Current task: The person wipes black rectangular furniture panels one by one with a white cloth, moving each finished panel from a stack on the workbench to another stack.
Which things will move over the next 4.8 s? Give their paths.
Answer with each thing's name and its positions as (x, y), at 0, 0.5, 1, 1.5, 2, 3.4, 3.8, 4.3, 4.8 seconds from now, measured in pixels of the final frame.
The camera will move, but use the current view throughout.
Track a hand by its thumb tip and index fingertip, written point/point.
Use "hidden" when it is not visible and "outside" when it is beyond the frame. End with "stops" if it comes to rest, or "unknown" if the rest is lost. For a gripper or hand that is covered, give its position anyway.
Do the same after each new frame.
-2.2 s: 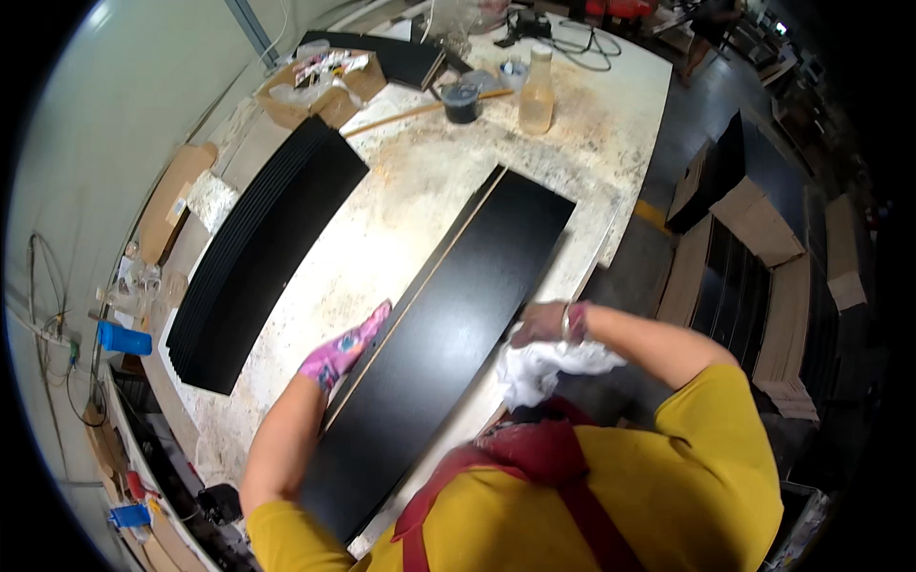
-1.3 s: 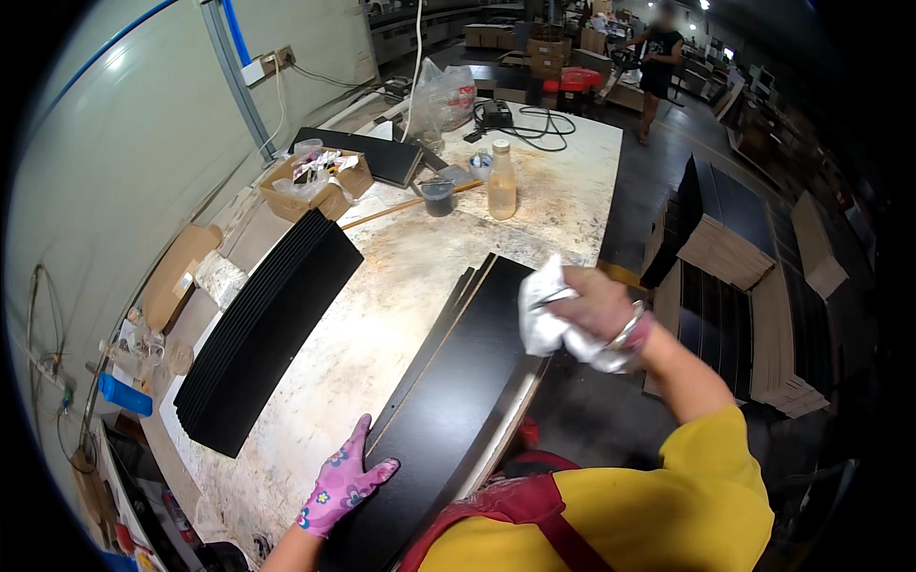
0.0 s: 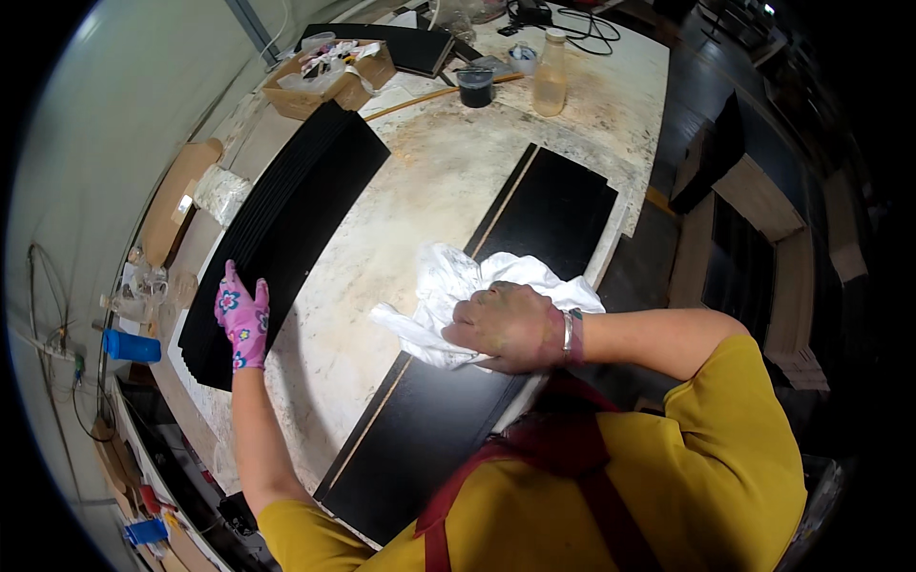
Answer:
white cloth: (465, 297) (475, 295) (560, 186) (538, 152) (551, 150) (664, 213) (635, 278) (692, 198) (735, 225)
left hand: (264, 284)/(235, 263) (266, 287)/(249, 273) (338, 279)/(306, 232) (484, 325)/(472, 267) (485, 320)/(469, 265) (433, 317)/(420, 298) (610, 296)/(588, 261) (648, 158)/(668, 146) (721, 172)/(750, 165)
right hand: (477, 348)/(464, 335) (473, 352)/(456, 333) (602, 176)/(591, 152) (567, 152)/(557, 145) (559, 140)/(553, 126) (673, 178)/(658, 176) (663, 251)/(652, 254) (746, 229)/(733, 218) (760, 236)/(757, 177)

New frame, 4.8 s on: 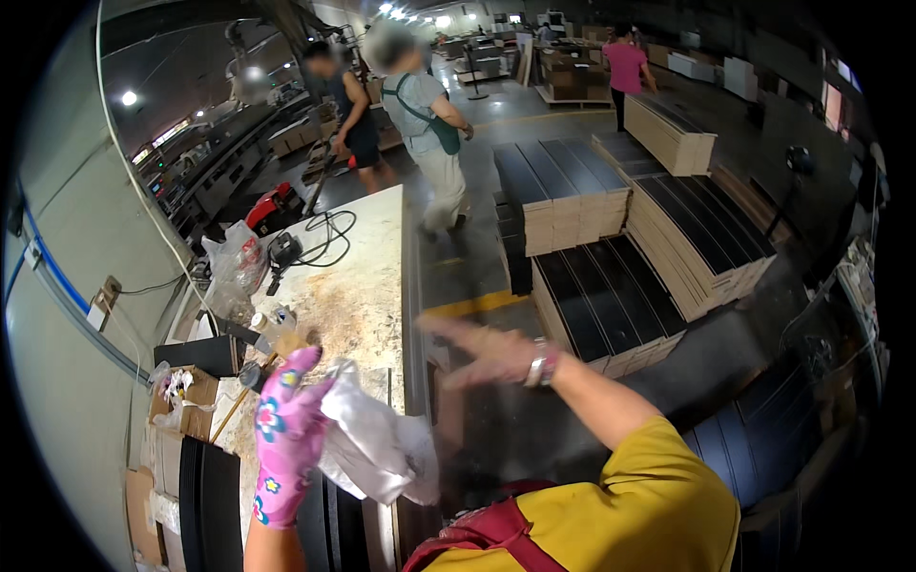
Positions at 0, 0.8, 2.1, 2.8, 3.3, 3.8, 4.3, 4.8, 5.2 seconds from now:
white cloth: (372, 440) (469, 312) (275, 457) (303, 466) (321, 493) (329, 504) (313, 540) (308, 539) (336, 489)
left hand: (335, 409)/(349, 383) (404, 458)/(404, 446) unknown
right hand: (456, 386)/(433, 321) (474, 327)/(463, 302) (285, 455)/(262, 433) (305, 471)/(295, 452) (324, 494)/(305, 474) (342, 504)/(312, 478) (333, 543)/(298, 528) (330, 542)/(294, 524) (347, 490)/(320, 465)

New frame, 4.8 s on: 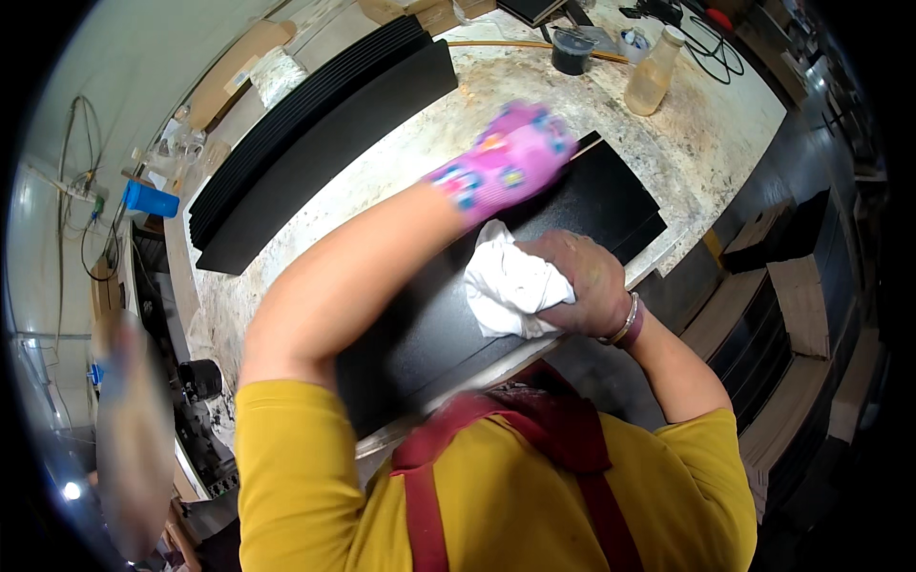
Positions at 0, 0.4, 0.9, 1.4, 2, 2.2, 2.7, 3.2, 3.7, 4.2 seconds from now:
white cloth: (508, 285) (567, 246) (571, 222) (554, 252) (569, 229) (734, 183) (611, 181) (640, 158) (331, 409) (560, 151)
black grooved panel: (322, 147) (322, 147) (322, 147) (338, 149) (330, 158) (390, 230) (440, 266) stops
left hand: (551, 170)/(551, 155) (263, 390)/(256, 366) (234, 356)/(219, 339) (294, 192)/(273, 170) (224, 212)/(218, 202) (265, 277)/(260, 269) (359, 305)/(356, 271) (351, 307)/(349, 274) (299, 331)/(309, 311) (318, 330)/(326, 299)
right hand: (531, 316)/(515, 253) (582, 264)/(589, 210) (588, 240)/(588, 191) (559, 276)/(580, 225) (587, 250)/(604, 206) (735, 216)/(723, 184) (628, 211)/(638, 182) (645, 179)/(667, 147) (371, 415)/(315, 399) (583, 154)/(567, 139)

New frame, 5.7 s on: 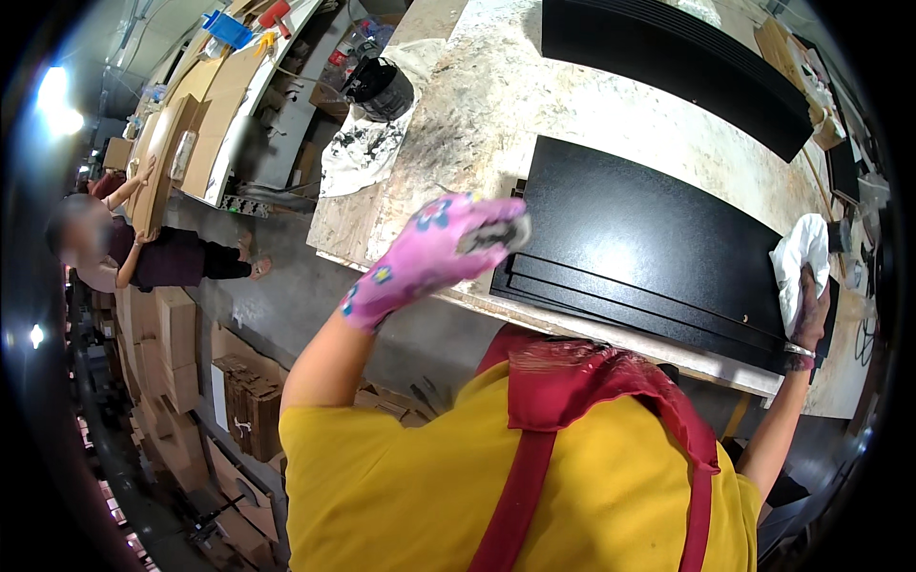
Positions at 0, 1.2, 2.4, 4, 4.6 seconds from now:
white cloth: (800, 265) (834, 380) (843, 332) (827, 309) hidden
black grooved panel: (661, 240) (719, 232) (737, 289) (761, 309) (857, 394)
left hand: (499, 261)/(510, 212) (694, 172)/(685, 140) (682, 236)/(695, 201) (631, 185)/(644, 174) (798, 308)/(815, 283)
right hand: (807, 275)/(808, 263) (837, 386)/(835, 380) (849, 321)/(852, 319) (822, 332)/(830, 323) unknown

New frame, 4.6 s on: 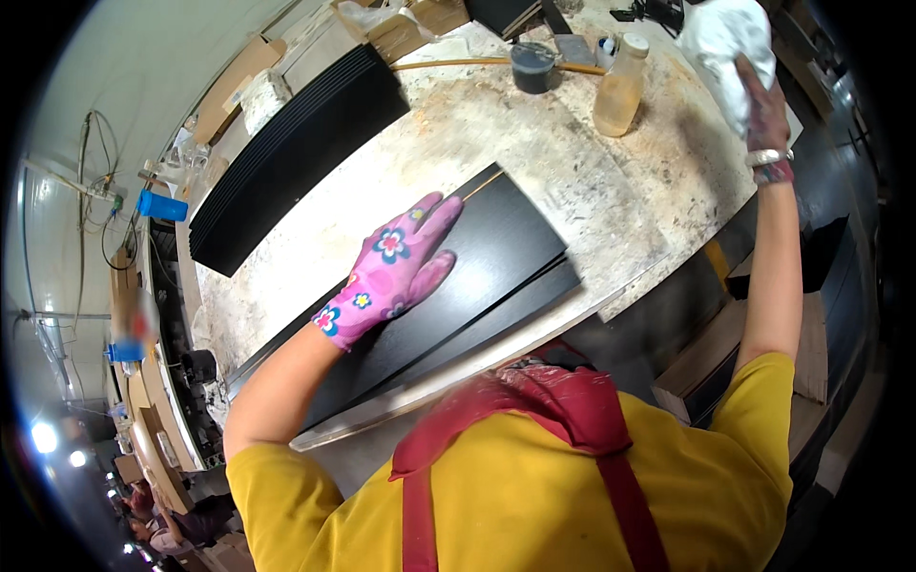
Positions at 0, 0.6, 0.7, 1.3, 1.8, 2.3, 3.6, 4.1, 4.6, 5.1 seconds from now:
white cloth: (727, 54) (614, 42) (639, 56) (712, 203) (684, 210) (679, 206) (667, 253) (635, 179) (446, 223) (593, 152)
clear bottle of amber liquid: (620, 89) (620, 89) (626, 95) (663, 141) (639, 116) (631, 104) (617, 85) stops
left hand: (444, 258)/(450, 204) (529, 137)/(538, 80) (575, 127)/(580, 74) (630, 147)/(679, 129) (633, 112)/(667, 125) (630, 101)/(657, 111) (529, 102)/(530, 51) (326, 336)/(318, 289) (330, 335)/(323, 287) (332, 332)/(325, 284)
right hand: (744, 60)/(733, 46) (627, 73)/(625, 35) (643, 93)/(654, 53) (719, 208)/(701, 192) (717, 213)/(696, 192) (710, 205)/(693, 191) (693, 264)/(678, 241) (617, 240)/(644, 201) (457, 244)/(456, 223) (571, 153)/(589, 142)

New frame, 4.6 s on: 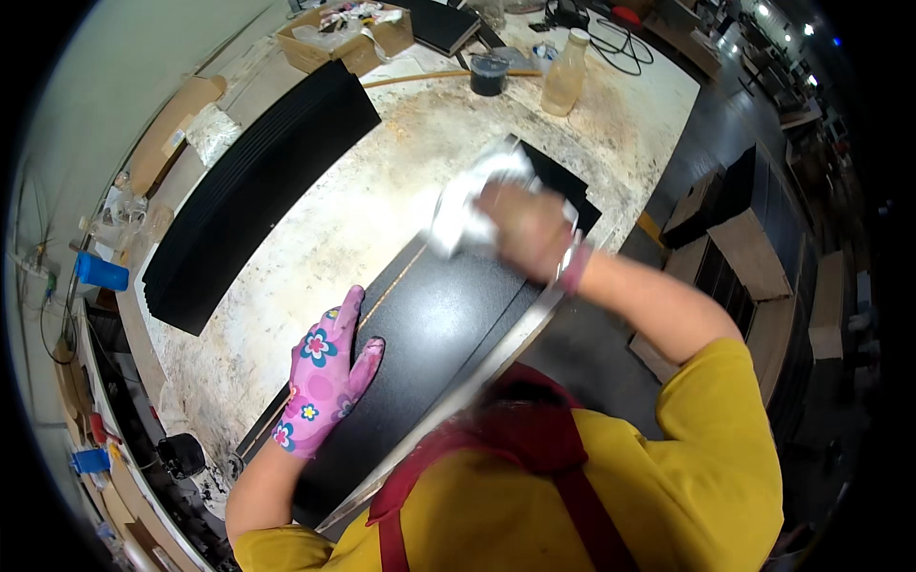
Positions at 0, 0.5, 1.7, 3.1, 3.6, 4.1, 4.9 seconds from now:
white cloth: (475, 197) (578, 123) (514, 117) (499, 169) (476, 192) (282, 491) (479, 229)
left hand: (374, 344)/(355, 290) (378, 338)/(360, 282) (373, 344)/(358, 286) (365, 334)/(359, 290) (243, 422)/(249, 394) (240, 444)/(226, 420) (224, 462)/(210, 448)
right hand: (490, 214)/(485, 196) (565, 125)/(570, 118) (511, 131)/(517, 122) (486, 220)/(482, 194) (485, 230)/(468, 191) (291, 487)/(274, 469) (493, 217)/(475, 182)

